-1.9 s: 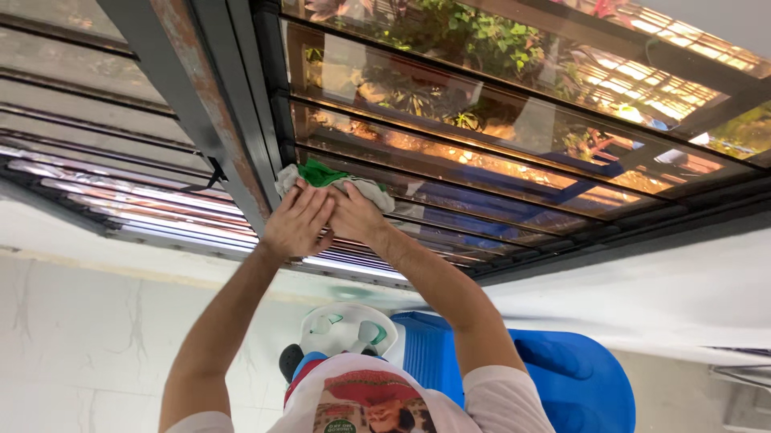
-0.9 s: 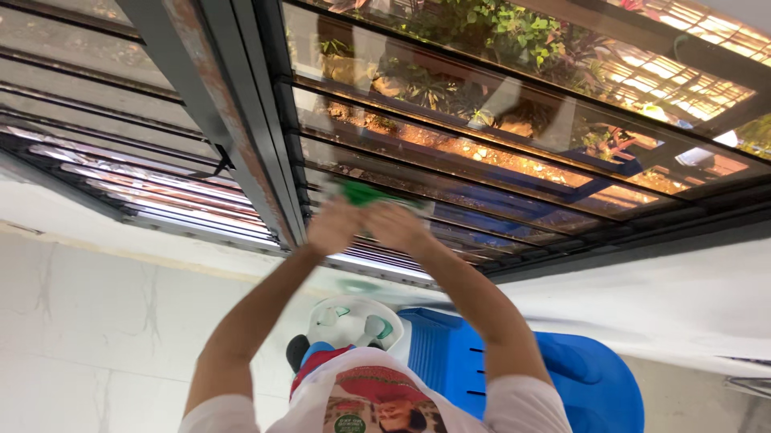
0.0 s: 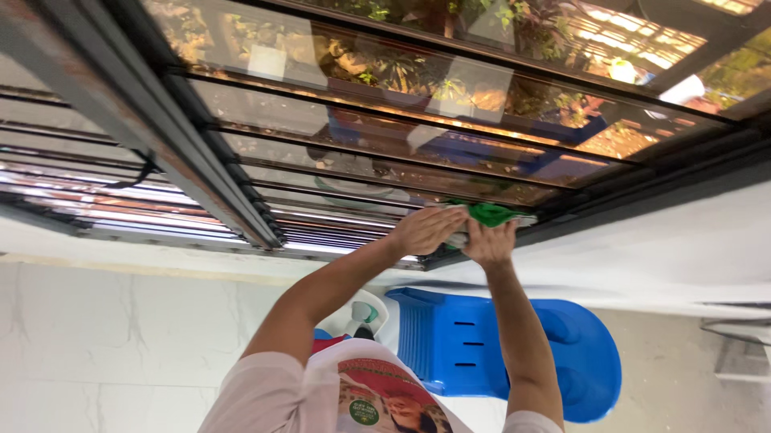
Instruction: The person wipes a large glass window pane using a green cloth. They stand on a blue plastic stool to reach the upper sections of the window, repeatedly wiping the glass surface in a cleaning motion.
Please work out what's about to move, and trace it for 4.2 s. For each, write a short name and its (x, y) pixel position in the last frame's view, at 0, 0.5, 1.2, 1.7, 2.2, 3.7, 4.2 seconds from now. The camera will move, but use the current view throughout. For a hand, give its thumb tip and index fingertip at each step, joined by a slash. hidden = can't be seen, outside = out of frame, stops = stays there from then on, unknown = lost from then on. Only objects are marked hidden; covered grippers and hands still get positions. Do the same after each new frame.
green and grey cloth: (488, 216) (314, 182) (493, 217) (317, 171) (542, 206) (441, 156) (372, 142)
left hand: (445, 229)/(464, 214) (306, 217)/(306, 193) (451, 230)/(468, 215) (298, 216)/(303, 183) (499, 225)/(526, 207) (383, 196)/(412, 165) (354, 200)/(355, 154)
right hand: (462, 225)/(468, 208) (328, 202)/(314, 187) (465, 222)/(476, 208) (328, 199)/(310, 175) (499, 218)/(533, 199) (414, 181)/(419, 159) (373, 186)/(369, 154)

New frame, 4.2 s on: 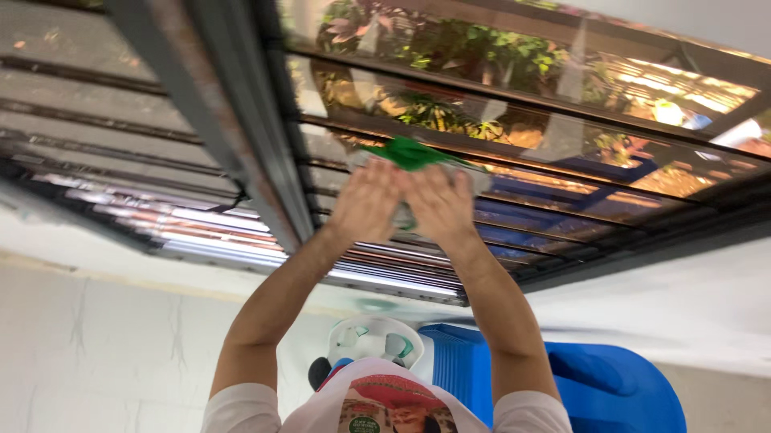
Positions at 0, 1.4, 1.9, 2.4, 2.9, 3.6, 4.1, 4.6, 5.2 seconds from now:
green and grey cloth: (413, 162) (617, 175) (573, 141) (409, 166) (557, 243) (363, 212) (511, 249) (352, 214) (493, 250)
left hand: (393, 214)/(397, 173) (543, 224)/(590, 186) (494, 183)/(524, 147) (394, 217)/(395, 177) (514, 256)/(537, 240) (353, 243)/(356, 221) (472, 262)/(494, 246) (338, 238)/(343, 218) (458, 263)/(475, 247)
right hand: (411, 202)/(409, 173) (587, 196)/(608, 175) (513, 174)/(542, 140) (412, 206)/(402, 172) (504, 254)/(542, 235) (375, 239)/(361, 222) (474, 268)/(496, 243) (357, 234)/(348, 218) (474, 264)/(474, 251)

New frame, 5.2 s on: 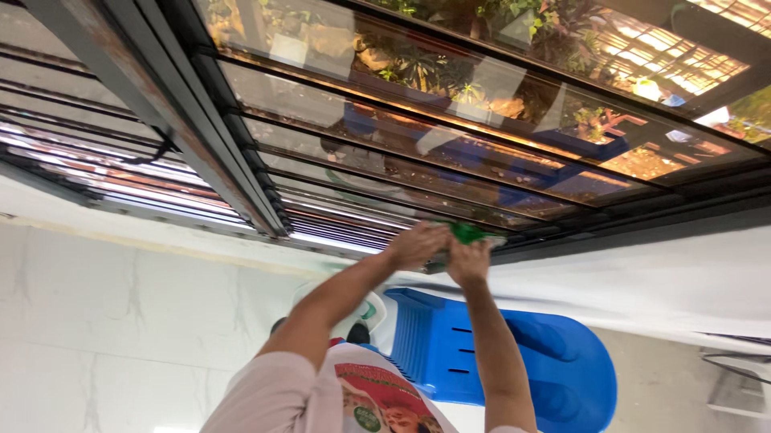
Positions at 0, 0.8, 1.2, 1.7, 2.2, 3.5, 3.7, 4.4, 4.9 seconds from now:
green and grey cloth: (467, 235) (310, 198) (445, 227) (393, 216) (368, 209) (422, 210) (506, 225) (319, 171) (539, 221)
left hand: (432, 248)/(449, 233) (306, 221)/(307, 203) (417, 242)/(429, 226) (364, 233)/(373, 217) (356, 236)/(362, 217) (401, 236)/(408, 219) (469, 240)/(487, 219) (304, 216)/(304, 181) (495, 234)/(517, 221)
right hand: (449, 249)/(449, 236) (327, 216)/(314, 204) (441, 248)/(437, 234) (391, 233)/(385, 219) (383, 233)/(374, 219) (425, 231)/(422, 219) (481, 235)/(497, 220) (322, 197)/(297, 170) (496, 234)/(518, 217)

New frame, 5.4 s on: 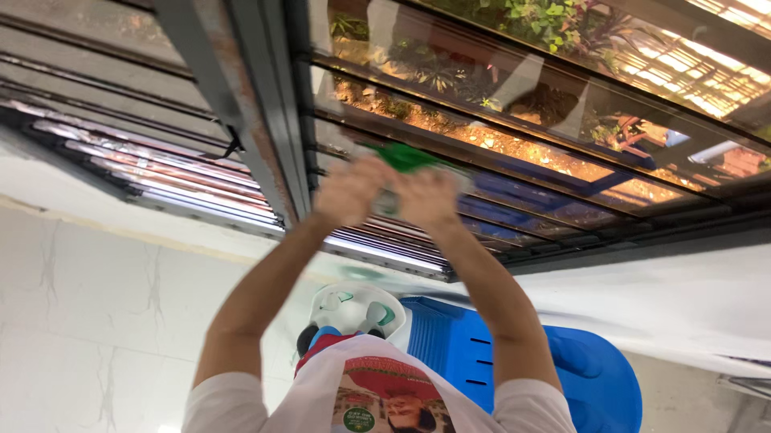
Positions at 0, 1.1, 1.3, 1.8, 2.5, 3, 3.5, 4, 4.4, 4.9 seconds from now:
green and grey cloth: (407, 168) (427, 213) (356, 193) (451, 211) (404, 182) (516, 219) (373, 182) (509, 235) (401, 208) (402, 223)
left hand: (370, 197)/(384, 171) (396, 223)/(409, 207) (338, 213)/(346, 194) (410, 226)/(427, 206) (388, 202)/(392, 186) (482, 232)/(500, 215) (361, 228)/(352, 208) (355, 209)/(340, 185) stops
right hand: (401, 208)/(402, 177) (412, 221)/(409, 201) (360, 211)/(351, 197) (433, 228)/(431, 203) (410, 203)/(402, 189) (478, 234)/(510, 217) (380, 204)/(366, 182) (473, 236)/(499, 219) (400, 223)/(383, 204) (391, 235)/(382, 218)

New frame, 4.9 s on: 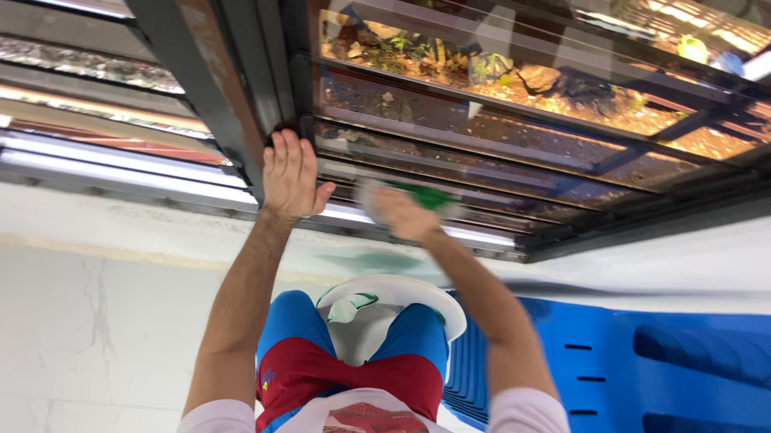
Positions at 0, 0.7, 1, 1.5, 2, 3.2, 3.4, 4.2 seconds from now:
green and grey cloth: (410, 200) (455, 221) (374, 209) (473, 225) (421, 215) (476, 205) (358, 180) (411, 176)
left hand: (329, 181)/(302, 138) (338, 244)/(321, 214) (344, 265)/(342, 241) (342, 268)/(341, 243) (346, 265)/(344, 242) (357, 265)/(356, 243) (361, 264)/(361, 241) (370, 261)/(370, 239)
right hand: (397, 218)/(381, 196) (432, 226)/(422, 221) (376, 226)/(353, 213) (442, 228)/(435, 221) (402, 223)/(386, 214) (445, 218)/(431, 199) (347, 188)/(328, 175) (394, 203)/(369, 180)

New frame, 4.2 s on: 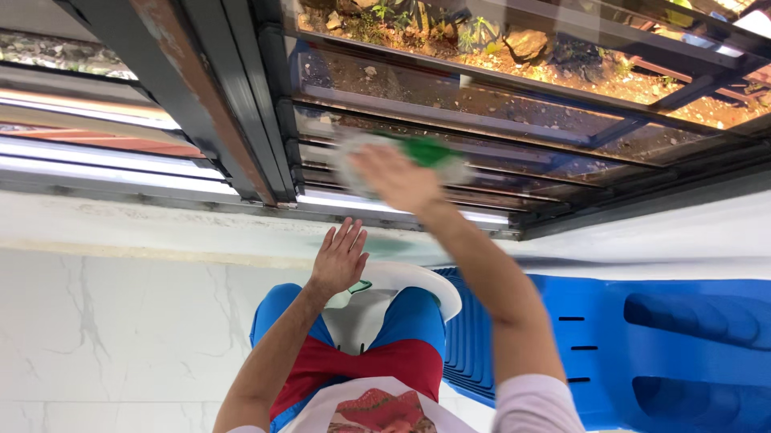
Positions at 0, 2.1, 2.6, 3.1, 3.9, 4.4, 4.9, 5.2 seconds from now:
green and grey cloth: (404, 161) (334, 149) (513, 197) (359, 143) (386, 19) outside (429, 171) (407, 196)
left hand: (365, 255)/(364, 232) (318, 173)/(321, 139) (473, 212)/(493, 195) (320, 172)/(330, 146) (341, 81)/(342, 5) outside (397, 202)/(410, 181) (390, 216)/(399, 199)
right hand: (387, 192)/(358, 167) (345, 180)/(324, 158) (491, 211)/(492, 193) (363, 164)/(343, 143) (374, 60)/(359, 1) outside (418, 195)/(421, 174) (402, 212)/(402, 196)

